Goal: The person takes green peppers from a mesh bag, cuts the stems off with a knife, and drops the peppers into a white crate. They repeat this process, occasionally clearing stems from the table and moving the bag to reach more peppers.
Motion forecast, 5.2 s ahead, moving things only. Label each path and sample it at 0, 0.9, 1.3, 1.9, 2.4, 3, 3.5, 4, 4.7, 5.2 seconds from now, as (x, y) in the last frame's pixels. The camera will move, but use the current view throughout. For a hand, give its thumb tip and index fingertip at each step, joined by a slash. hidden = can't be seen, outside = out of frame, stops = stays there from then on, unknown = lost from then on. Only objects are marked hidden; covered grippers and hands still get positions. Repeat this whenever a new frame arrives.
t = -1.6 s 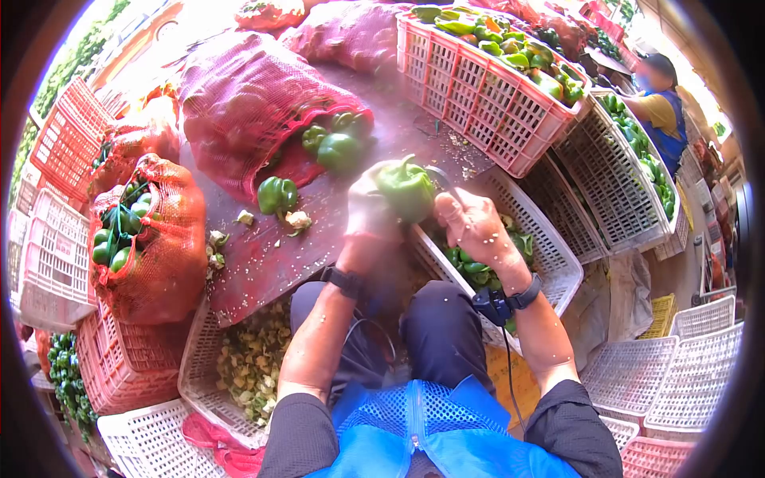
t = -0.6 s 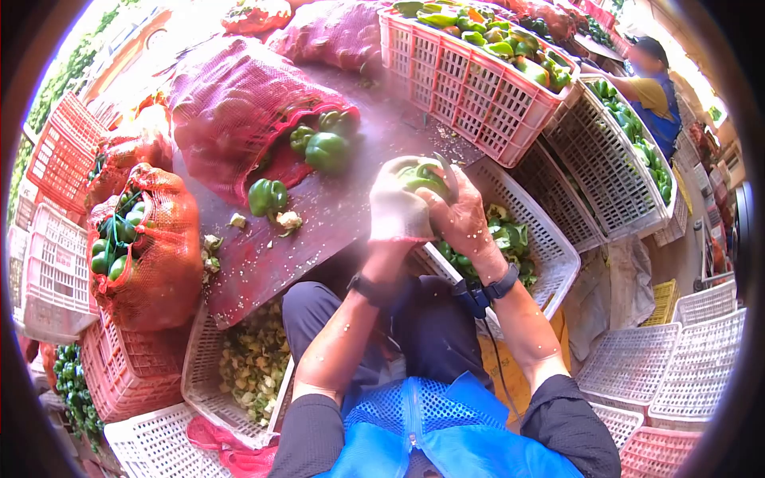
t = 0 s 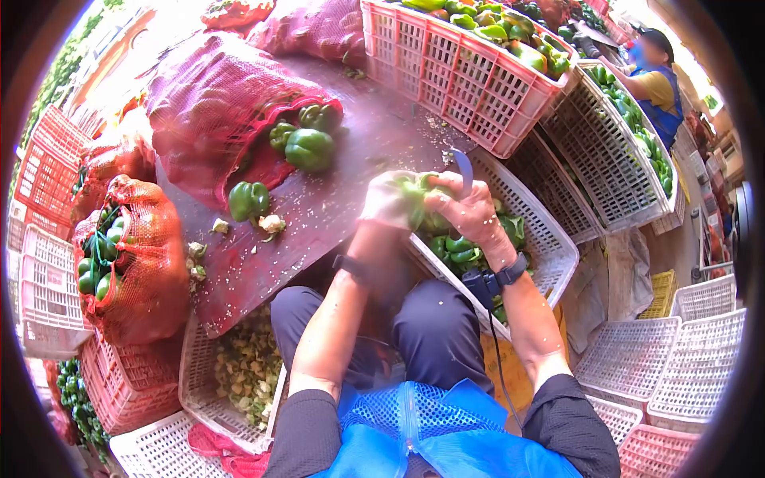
curved knife: (464, 171) (544, 171) (485, 177) (474, 186) (500, 221) (476, 200) (439, 172) (416, 191) (439, 172) (440, 184)
green bell pepper: (417, 200) (471, 189) (465, 200) (459, 218) hidden hidden hidden hidden hidden hidden
green bell pepper: (249, 201) (249, 201) (249, 201) (249, 201) (288, 196) (344, 191) (407, 200) (387, 188) (396, 187) (404, 202)
left hand: (426, 194)/(428, 184) (456, 189)/(456, 177) (462, 202)/(458, 187) (366, 182)/(362, 177) (247, 196)/(246, 195) (311, 199)/(315, 186) (397, 197)/(403, 171) (383, 194)/(376, 165) (371, 177)/(375, 157) (401, 201)/(404, 184)
right hand: (428, 201)/(423, 182) (517, 189)/(508, 179) (457, 205)/(460, 193) (450, 221)/(456, 213) (488, 239)/(499, 229) (377, 224)/(366, 165) (410, 222)/(411, 170) (417, 203)/(421, 226) (409, 199)/(406, 172) (418, 213)/(417, 184)

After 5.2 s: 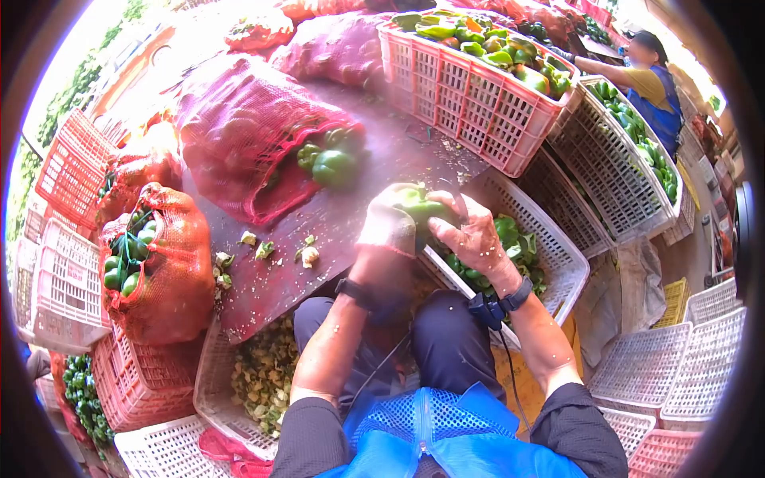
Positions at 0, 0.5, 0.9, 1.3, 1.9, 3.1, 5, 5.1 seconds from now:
curved knife: (454, 198) (549, 190) hidden hidden hidden (432, 176) hidden (385, 178)
green bell pepper: (423, 215) (418, 203) (447, 220) (437, 225) (432, 210) hidden hidden hidden
large green bell pepper: (333, 168) (333, 168) (333, 168) (333, 168) (333, 168) (333, 168) (364, 198) (366, 199)
left hand: (420, 215)/(423, 200) (429, 202)/(427, 197) (433, 225)/(444, 218) (432, 233)/(437, 222) (439, 206)/(443, 198) (441, 214)/(441, 200) (363, 207)/(359, 190) (361, 200)/(354, 189)
right hand: (436, 224)/(434, 199) (509, 204)/(508, 191) (455, 232)/(456, 185) (440, 231)/(450, 202) (437, 205)/(442, 195) (430, 206)/(428, 177) (389, 199)/(391, 192) (390, 196)/(386, 198)

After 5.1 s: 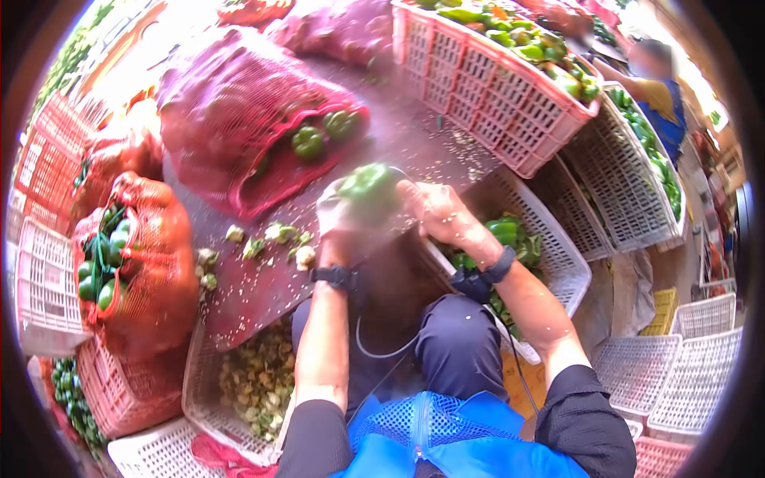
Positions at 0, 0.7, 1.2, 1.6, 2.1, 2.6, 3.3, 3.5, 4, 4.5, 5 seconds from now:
curved knife: (400, 176) (392, 200) (419, 171) (421, 165) (426, 189) hidden hidden hidden (460, 185) (443, 183) (424, 182)
large green bell pepper: (369, 194) (364, 190) (370, 192) (390, 193) (402, 219) (426, 211) (425, 192) (452, 224) (448, 206) (483, 180) (534, 248)
left hand: (365, 195)/(357, 182) (365, 213)/(361, 196) (358, 196)/(366, 189) (394, 197)/(380, 169) (412, 219)/(403, 192) (420, 199)/(415, 191) (432, 199)/(426, 190) (451, 233)/(452, 227) (439, 214)/(439, 210) (475, 183)/(472, 181) (526, 213)/(523, 204)
right hand: (405, 197)/(399, 198) (377, 226)/(404, 227) (399, 199)/(407, 179) (400, 210)/(399, 163) (413, 235)/(392, 204) (475, 192)/(466, 173) (541, 233)/(553, 206) (473, 248)/(474, 195) (449, 211)/(445, 180) (480, 178)/(475, 156) (584, 154)/(583, 141)

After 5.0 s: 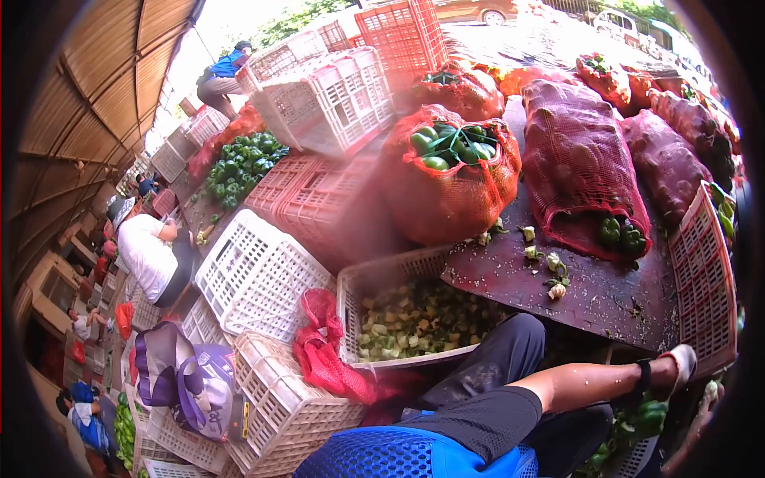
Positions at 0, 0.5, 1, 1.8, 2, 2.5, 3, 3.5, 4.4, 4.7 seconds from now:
curved knife: (657, 310) (651, 301) (643, 300) (655, 308) (658, 310) (668, 318) (635, 336) hidden hidden hidden
green bell pepper: (610, 232) (610, 232) (610, 232) (647, 293) (652, 320) (628, 297) (636, 281) (655, 323) (650, 283) (646, 328)
left hand: (667, 390)/(670, 384) (616, 298)/(613, 297) (587, 239)/(587, 231) (645, 287)/(646, 285) (641, 328)/(650, 305) (638, 293)/(639, 281) (640, 292)/(643, 282) (649, 327)/(655, 311) (647, 256)/(652, 274) (638, 337)/(636, 331)

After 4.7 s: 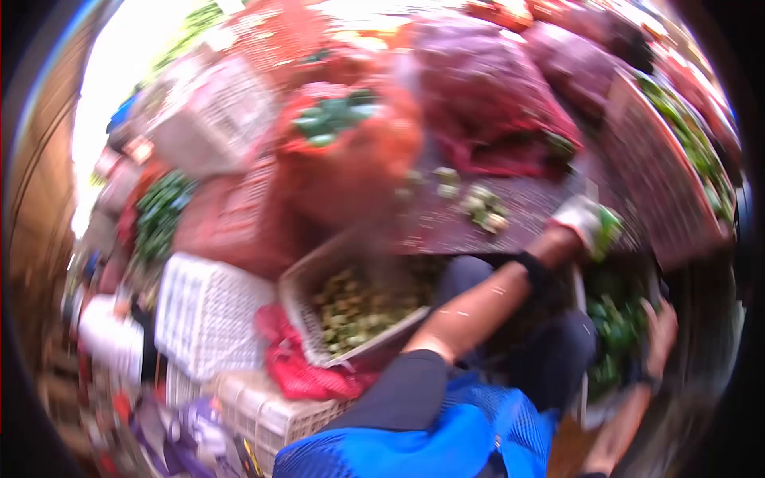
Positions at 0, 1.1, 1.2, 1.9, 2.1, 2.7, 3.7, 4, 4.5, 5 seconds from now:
curved knife: hidden (661, 256) (679, 266) (625, 219) (626, 244) (621, 235) (612, 192) (614, 205) (585, 234) (616, 206)
green bell pepper: (605, 232) (633, 264) (623, 266) hidden hidden hidden hidden hidden hidden hidden
green bell pepper: (558, 148) (558, 148) (558, 148) (558, 148) (558, 148) (576, 146) (583, 191) (581, 201) (575, 211) (593, 219)
left hand: (599, 243)/(595, 238) (630, 261)/(619, 254) (624, 266)/(617, 253) (549, 173)/(550, 172) (562, 150)/(561, 145) (577, 154)/(571, 147) (582, 192)/(582, 187) (582, 200)/(580, 195) (570, 200)/(569, 196) (587, 203)/(590, 201)
right hand: (651, 306)/(658, 300) (646, 261)/(648, 253) (656, 264)/(659, 260) (606, 229)/(604, 226) (611, 248)/(603, 251) (607, 244)/(599, 249) (593, 200)/(596, 191) (609, 205)/(599, 218) (591, 229)/(579, 257) (608, 217)/(608, 204)

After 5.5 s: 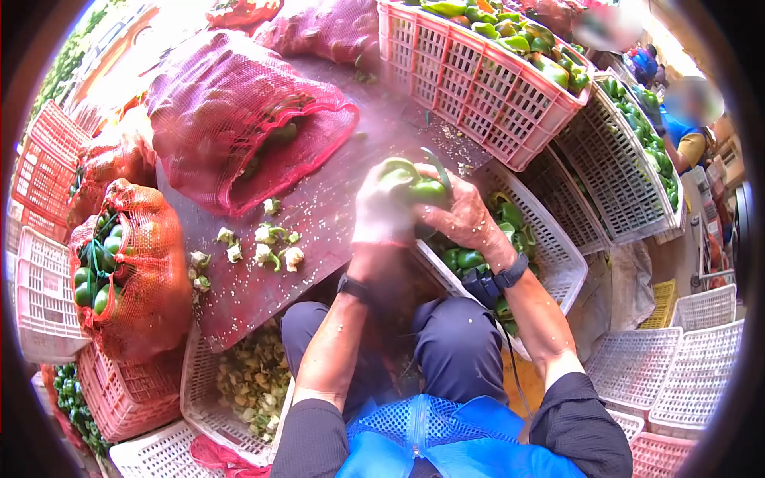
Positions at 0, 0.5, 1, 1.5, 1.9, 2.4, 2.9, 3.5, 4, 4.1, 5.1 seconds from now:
curved knife: (439, 170) (486, 176) (565, 202) (552, 199) (562, 209) (597, 252) (607, 266) (514, 214) (451, 208) (451, 204) hidden
green bell pepper: (414, 189) (442, 208) (528, 240) (533, 231) (523, 229) (494, 256) hidden hidden hidden hidden hidden
bunch of pepper stems: (275, 247) (275, 247) (275, 247) (275, 247) (275, 247) (275, 247) (275, 247) (275, 247) (275, 247) (275, 247) (263, 257)
left hand: (415, 205)/(416, 191) (423, 192)/(423, 182) (537, 199)/(551, 208) (527, 231)/(522, 221) (516, 246)/(513, 230) (490, 237)/(485, 221) (519, 275)/(529, 258) (497, 256)/(492, 229) (425, 190)/(416, 181) (381, 162)/(376, 158) (245, 249)/(238, 240)
right hand: (421, 210)/(420, 167) (477, 200)/(456, 182) (533, 232)/(532, 198) (526, 235)/(539, 219) (544, 224)/(559, 222) (564, 254)/(575, 252) (578, 264)/(585, 260) (490, 246)/(498, 217) (436, 229)/(436, 225) (439, 225)/(443, 223) (286, 268)/(249, 231)

